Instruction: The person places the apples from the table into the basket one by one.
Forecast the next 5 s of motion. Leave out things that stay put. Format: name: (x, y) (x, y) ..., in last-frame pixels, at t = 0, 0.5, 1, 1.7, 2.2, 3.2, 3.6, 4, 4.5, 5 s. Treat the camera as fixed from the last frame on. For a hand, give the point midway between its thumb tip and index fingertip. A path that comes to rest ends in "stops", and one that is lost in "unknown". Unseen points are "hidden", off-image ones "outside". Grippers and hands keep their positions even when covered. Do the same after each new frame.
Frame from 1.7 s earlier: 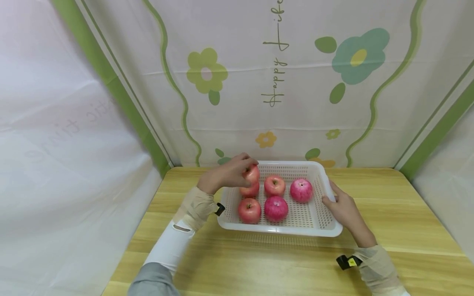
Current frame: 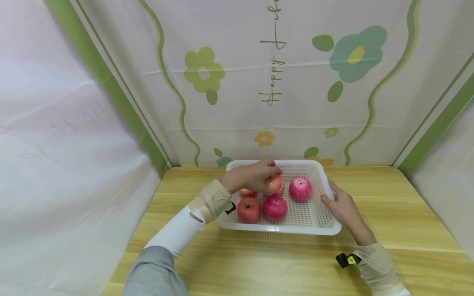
light red apple: (273, 183) (279, 185) (286, 189) (296, 194) (302, 197) (308, 206) (307, 209) (308, 213) stops
left hand: (276, 184) (283, 188) (290, 192) (301, 198) (309, 201) (316, 209) (315, 212) (315, 217) stops

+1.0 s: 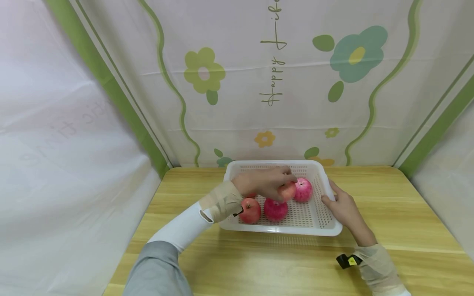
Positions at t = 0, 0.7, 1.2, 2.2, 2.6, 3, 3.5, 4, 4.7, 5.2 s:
light red apple: (287, 190) (297, 195) (303, 197) (309, 207) (308, 210) (309, 213) stops
left hand: (291, 193) (302, 199) (310, 201) (317, 209) (316, 212) (315, 218) (314, 220) (315, 221) (315, 221) (314, 216)

